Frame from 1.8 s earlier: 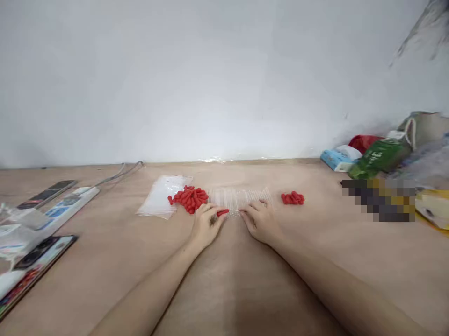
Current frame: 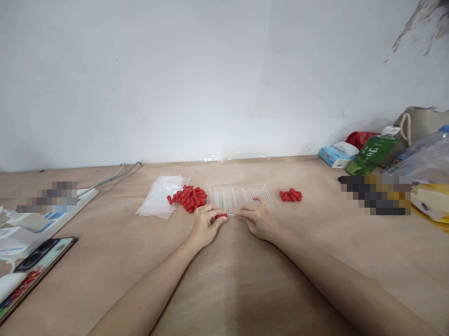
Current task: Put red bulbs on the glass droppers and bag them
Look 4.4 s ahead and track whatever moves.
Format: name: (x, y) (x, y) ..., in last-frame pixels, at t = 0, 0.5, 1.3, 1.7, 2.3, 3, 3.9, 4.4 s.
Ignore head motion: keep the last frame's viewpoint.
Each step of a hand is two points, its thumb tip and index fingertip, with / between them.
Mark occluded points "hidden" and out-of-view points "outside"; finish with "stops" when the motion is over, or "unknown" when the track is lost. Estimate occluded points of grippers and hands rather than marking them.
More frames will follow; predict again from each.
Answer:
red rubber bulb: (222, 216) (225, 221) (229, 219) (233, 198) (276, 187) stops
clear glass dropper tube: (235, 216) (237, 219) (239, 217) (246, 202) (279, 197) hidden (278, 199) (278, 199)
left hand: (227, 217)/(228, 216) (230, 222)/(231, 221) (230, 220)/(233, 218) (222, 211)/(224, 202) (225, 211)/(225, 208) (224, 212)/(225, 208) (218, 206)/(214, 206) (220, 197)/(216, 196)
right hand: (243, 215)/(235, 216) (242, 217)/(239, 221) (241, 216)/(240, 222) (249, 204)/(246, 205) (279, 190)/(282, 195) (282, 189)/(285, 192) (241, 212)/(234, 209) (242, 212)/(236, 210)

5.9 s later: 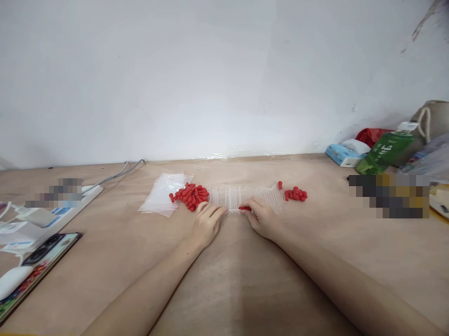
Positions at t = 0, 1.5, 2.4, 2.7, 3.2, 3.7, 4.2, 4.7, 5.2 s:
red rubber bulb: (245, 208) (244, 212) (281, 180) (280, 186) stops
clear glass dropper tube: (231, 211) (234, 213) (282, 195) (284, 200) (284, 200) hidden hidden hidden hidden
red rubber bulb: hidden hidden hidden hidden (300, 188) (299, 187) (298, 173) (248, 213) (247, 216)
clear glass dropper tube: hidden hidden hidden hidden hidden (229, 193) (232, 188) (229, 212) (233, 216)
left hand: (220, 213)/(229, 210) (226, 218)/(236, 212) (227, 213)/(228, 208) (227, 212)/(227, 207) (225, 210)/(224, 204) (235, 193)/(226, 195) (230, 192)/(225, 193) (219, 215)/(227, 212) (221, 219)/(231, 215)
right hand: (245, 210)/(240, 210) (242, 214)/(237, 210) (276, 181)/(279, 181) (284, 179)/(285, 178) (294, 191)/(296, 185) (297, 192)/(298, 188) (296, 181)/(291, 174) (248, 217)/(243, 210) (246, 219)/(240, 216)

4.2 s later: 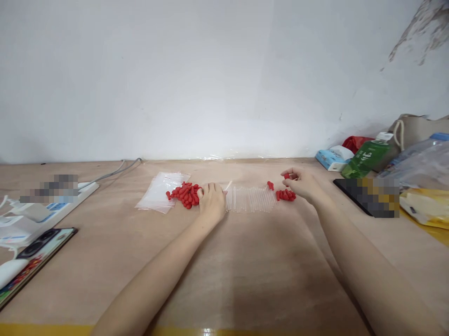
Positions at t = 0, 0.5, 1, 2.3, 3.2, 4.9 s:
red rubber bulb: (288, 175) (241, 211) (240, 213) (238, 218) (276, 177) hidden
clear glass dropper tube: (227, 188) (224, 210) (227, 214) (228, 218) (277, 196) hidden
left hand: (225, 191)/(220, 192) (214, 212)/(221, 210) (216, 216)/(225, 213) (222, 221)/(231, 218) (223, 216)/(226, 210) (224, 217)/(226, 216)
right hand: (286, 183)/(282, 176) (241, 214)/(237, 208) (239, 216)/(234, 214) (236, 221)/(230, 220) (271, 180)/(274, 179) unknown

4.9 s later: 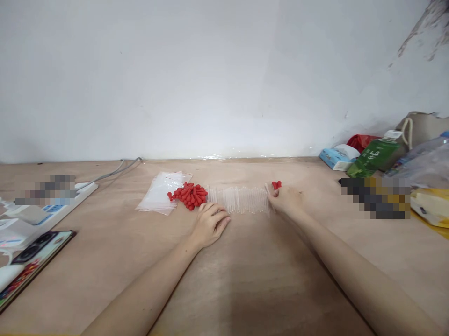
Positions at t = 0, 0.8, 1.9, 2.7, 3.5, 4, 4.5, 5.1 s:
red rubber bulb: hidden (298, 193) (288, 178) (244, 210) (247, 218) (244, 218) (278, 177) (278, 184)
clear glass dropper tube: hidden (218, 200) (222, 203) (231, 210) (235, 218) (233, 219) (273, 198) (275, 199)
left hand: (229, 218)/(231, 217) (216, 205)/(220, 203) (220, 208)/(224, 205) (225, 214)/(231, 209) (224, 220)/(235, 216) (228, 221)/(236, 216) (228, 217)/(232, 207) (230, 218)/(234, 214)

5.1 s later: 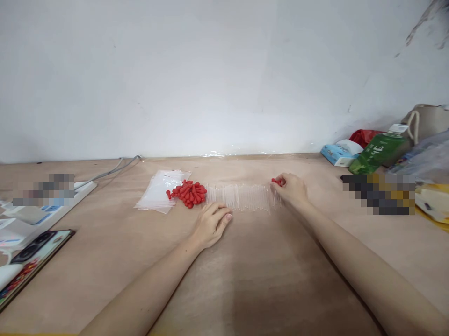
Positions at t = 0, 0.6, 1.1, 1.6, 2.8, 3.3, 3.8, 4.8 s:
clear glass dropper tube: (275, 196) hidden hidden (285, 198) stops
red rubber bulb: hidden hidden hidden hidden (250, 199) (242, 205) (245, 211) (242, 211)
clear glass dropper tube: hidden hidden hidden (219, 200) (226, 206) (229, 208) (232, 211) (232, 213)
left hand: (229, 216)/(233, 212) (230, 217)/(233, 216) (230, 218)/(233, 217) (226, 205)/(230, 205) (220, 209)/(224, 205) (223, 212)/(228, 208) (221, 215)/(233, 210) (226, 218)/(236, 211)
right hand: (275, 183)/(277, 183) (279, 195)/(280, 199) (275, 193)/(278, 198) (233, 218)/(233, 220) (250, 202)/(247, 196) (244, 208)/(240, 207) (243, 213)/(239, 213) (240, 215)/(234, 212)

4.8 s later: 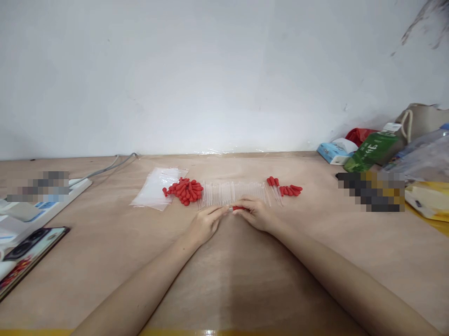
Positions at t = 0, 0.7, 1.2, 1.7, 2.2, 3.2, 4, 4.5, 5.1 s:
red rubber bulb: (238, 208) (271, 173) (269, 183) stops
clear glass dropper tube: (228, 210) (272, 193) (273, 195) hidden hidden hidden hidden hidden hidden
red rubber bulb: hidden hidden hidden (298, 186) (299, 178) (240, 207) (238, 214) (236, 214) (283, 171)
clear glass dropper tube: hidden hidden hidden hidden (220, 191) (226, 207) (228, 214) (228, 214) (282, 189)
left hand: (222, 215)/(232, 208) (224, 214)/(228, 210) (224, 213)/(225, 211) (221, 200)/(218, 199) (222, 191)/(214, 192) (216, 212)/(224, 208) (215, 215)/(227, 212) (219, 217)/(230, 212) (221, 213)/(225, 208)
right hand: (236, 212)/(229, 210) (267, 174)/(268, 174) (283, 176)/(283, 176) (294, 186)/(296, 190) (294, 178)/(296, 180) (240, 211)/(231, 207) (238, 217)/(229, 214) (235, 216)/(226, 214) (277, 171)/(277, 169)

